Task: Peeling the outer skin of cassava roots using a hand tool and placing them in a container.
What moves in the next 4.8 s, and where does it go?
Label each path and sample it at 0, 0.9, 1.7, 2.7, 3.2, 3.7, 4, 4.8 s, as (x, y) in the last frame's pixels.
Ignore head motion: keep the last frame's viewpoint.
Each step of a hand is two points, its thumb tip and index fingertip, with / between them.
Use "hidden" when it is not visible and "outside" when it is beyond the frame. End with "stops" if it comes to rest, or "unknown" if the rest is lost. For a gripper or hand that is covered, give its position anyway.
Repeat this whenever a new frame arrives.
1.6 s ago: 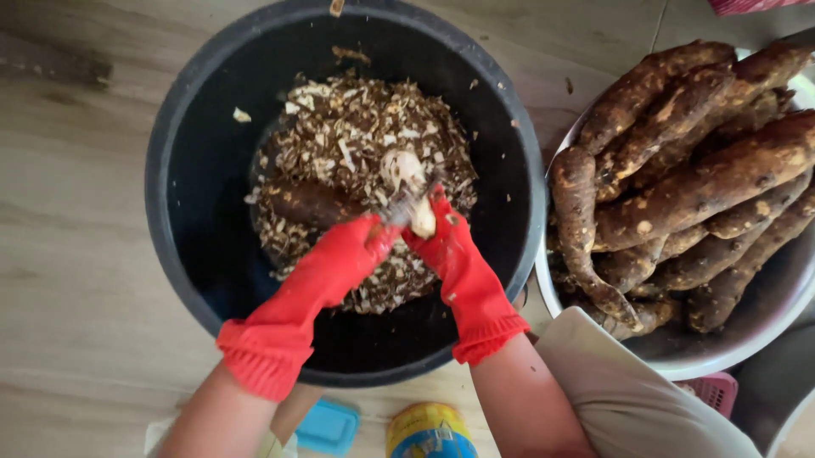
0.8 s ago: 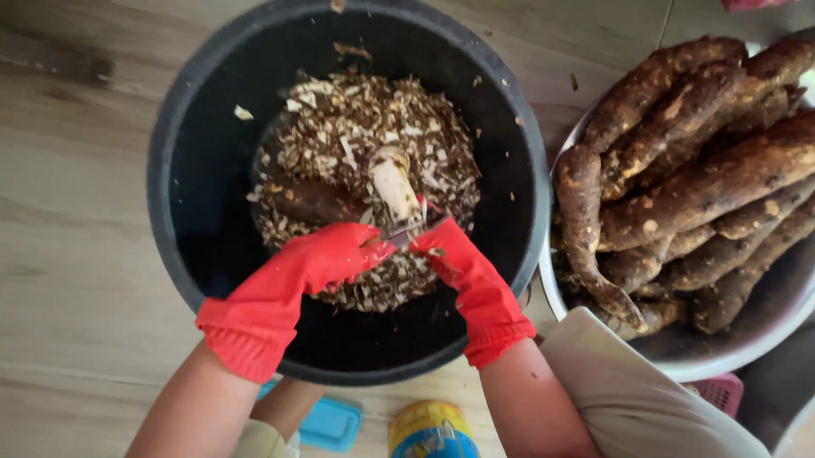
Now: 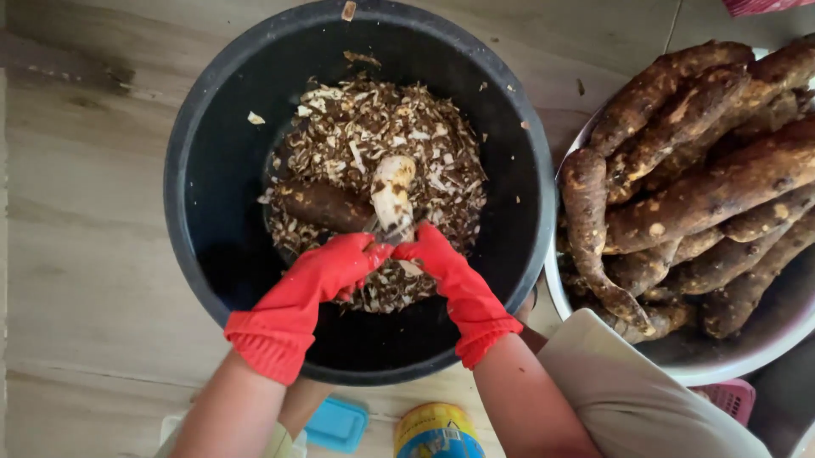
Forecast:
peeled white cassava root: (393, 200) (445, 213) (444, 191) (431, 211) (442, 217) (494, 187) (490, 199) (482, 192)
yellow-handled metal peeler: (383, 235) (375, 231) (385, 268) (393, 221) (307, 299) (401, 401) (396, 333) (390, 354)
left hand: (384, 249)/(376, 242) (346, 273)/(361, 210) (361, 314)/(381, 227) (355, 276)/(357, 178) (333, 379)/(333, 256) outside/(401, 341) (407, 392)/(385, 254) (360, 417)/(394, 301)
right hand: (379, 255)/(393, 236) (373, 307)/(404, 209) (386, 271)/(432, 193) (403, 300)/(426, 196) (380, 301)/(430, 186) (409, 267)/(535, 83) (426, 252)/(522, 93) (460, 247)/(559, 99)

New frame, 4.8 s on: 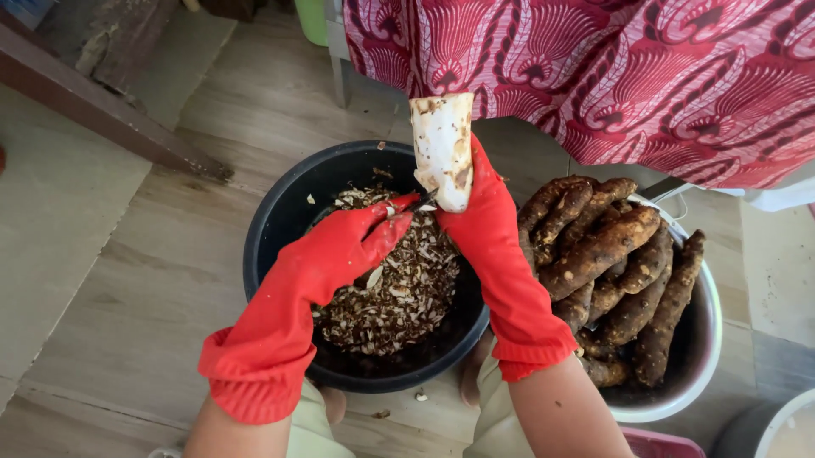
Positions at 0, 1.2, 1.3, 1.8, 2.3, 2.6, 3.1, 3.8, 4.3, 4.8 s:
peeled white cassava root: (446, 172) (441, 176) (443, 177) (446, 179) (436, 181) (433, 180) (416, 186) (414, 194) (424, 202) (424, 208)
yellow-handled metal peeler: (409, 209) (404, 204) (408, 197) (409, 199) (396, 173) (412, 223) (398, 196) (360, 156) (353, 153) (398, 177)
left hand: (398, 219)/(410, 200) (405, 214)/(402, 181) (412, 212)/(405, 176) (414, 211)/(413, 176) (393, 176)/(408, 171) (415, 239)/(408, 200) (409, 201)/(387, 177) (370, 160)/(352, 162) (367, 161)/(339, 135) (404, 189)/(367, 150)
right hand: (437, 202)/(469, 135) (418, 213)/(450, 152) (414, 213)/(448, 156) (411, 219)/(435, 173) (386, 208)/(409, 174) (425, 223)/(448, 168) (428, 227)/(435, 178) (413, 237)/(424, 178) (399, 238)/(403, 191) (407, 241)/(405, 226)

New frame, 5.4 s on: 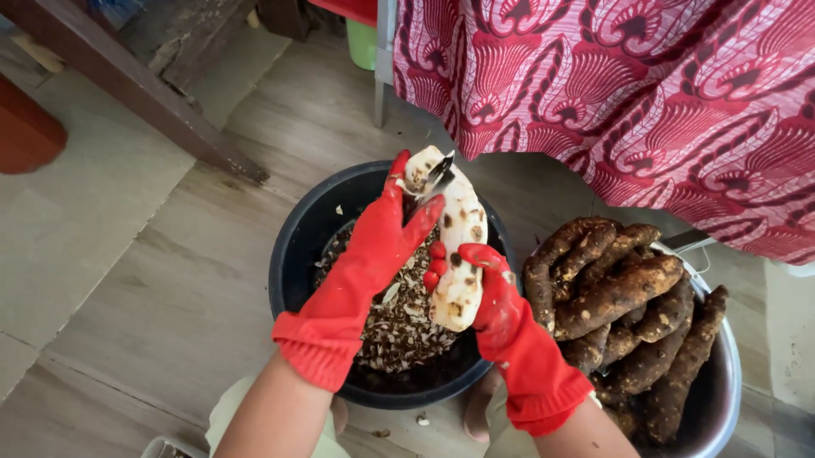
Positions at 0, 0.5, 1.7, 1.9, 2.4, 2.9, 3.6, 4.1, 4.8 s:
peeled white cassava root: (462, 233) (458, 235) (467, 228) (470, 229) (477, 225) (485, 230) (489, 215) (481, 221) (466, 252)
yellow-handled metal peeler: (425, 191) (410, 195) (401, 208) (405, 206) (412, 200) (417, 216) (426, 191) (410, 210) (299, 252)
left hand: (441, 202)/(403, 151) (423, 198)/(404, 165) (397, 220)/(399, 199) (395, 223)/(402, 208) (412, 210)/(416, 196) (401, 229)/(419, 221) (430, 199)/(434, 182) (408, 224)/(404, 189) (385, 238)/(394, 216)
right hand: (462, 261)/(448, 258) (449, 262)/(437, 255) (457, 265)/(446, 249) (455, 273)/(451, 251) (468, 262)/(456, 251) (462, 286)/(461, 261) (479, 256)/(461, 246) (463, 266)/(460, 250) (447, 292)/(459, 229)

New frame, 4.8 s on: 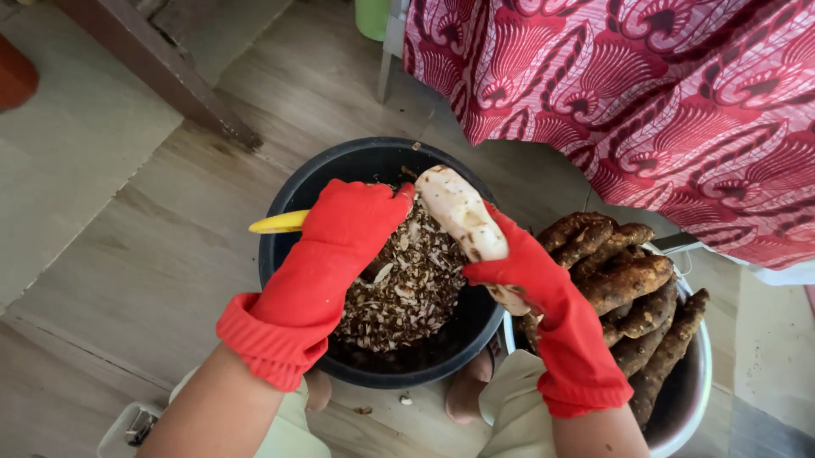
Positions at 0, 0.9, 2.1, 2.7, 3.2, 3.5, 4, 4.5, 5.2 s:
peeled white cassava root: (474, 234) (498, 249) (477, 241) (473, 231) (469, 232) (471, 230) (473, 228) (497, 229) (486, 234)
yellow-handled metal peeler: (299, 221) (461, 232) (447, 229) (442, 224) (445, 225) (438, 226) (419, 227) (423, 225) (458, 249)
left hand: (390, 214)/(401, 192) (478, 248)/(470, 176) (464, 244)/(446, 166) (456, 239)/(451, 181) (460, 234)/(450, 184) (454, 235)/(445, 184) (460, 231)/(425, 199) (471, 234)/(458, 205) (471, 237)/(469, 232)
right hand: (452, 273)/(467, 210) (517, 235)/(492, 230) (437, 254)/(444, 190) (420, 265)/(458, 191) (435, 265)/(486, 188) (431, 254)/(470, 188) (516, 187)/(473, 191) (513, 187)/(535, 165) (552, 236)/(483, 182)

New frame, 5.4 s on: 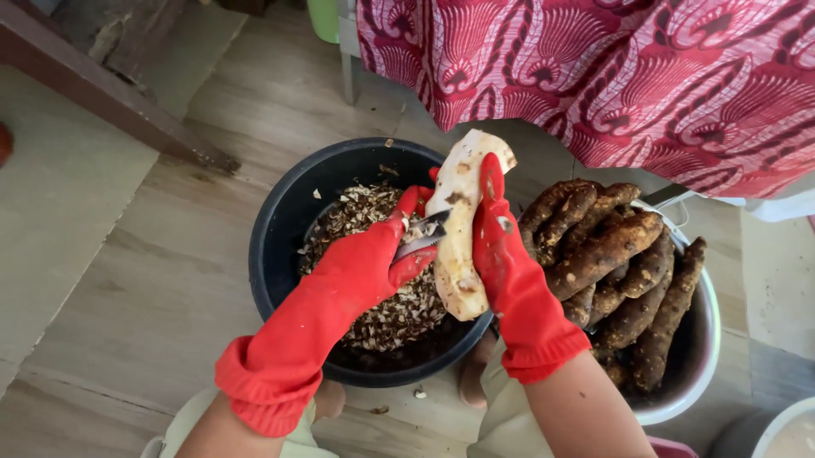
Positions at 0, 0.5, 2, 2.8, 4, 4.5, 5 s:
peeled white cassava root: (457, 224) (441, 247) (444, 278) (427, 280) (430, 243) (447, 196) (466, 169)
yellow-handled metal peeler: (416, 240) (408, 209) (400, 229) (391, 219) (349, 195) (415, 242) (427, 239)
left hand: (430, 257)/(418, 194) (417, 219)/(412, 171) (412, 240)/(399, 178) (401, 229)/(396, 186) (374, 200)/(358, 189) (415, 247)/(404, 241) (414, 263)/(409, 260)
right hand: (506, 215)/(440, 179) (495, 209)/(461, 174) (460, 224)/(414, 214) (376, 257)/(399, 191) (439, 197)/(411, 186) (475, 167)/(426, 167) (505, 178)/(466, 146)

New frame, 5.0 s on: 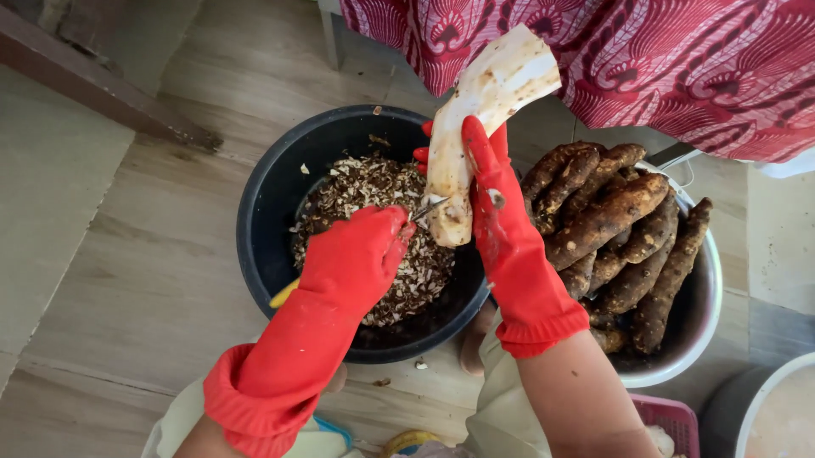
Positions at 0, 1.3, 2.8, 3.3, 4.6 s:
peeled white cassava root: (458, 135) (456, 170) (443, 176) (450, 178) (472, 157)
yellow-handled metal peeler: (419, 214) (433, 231) (412, 209) (423, 185) (431, 213)
left hand: (406, 240)/(401, 237) (407, 233)/(412, 210) (398, 217)/(400, 185) (401, 160)/(406, 180) (407, 238)/(419, 186)
right hand: (501, 144)/(458, 109) (473, 124)/(429, 136) (465, 134)/(398, 158) (499, 156)/(435, 161) (490, 119)/(441, 152)

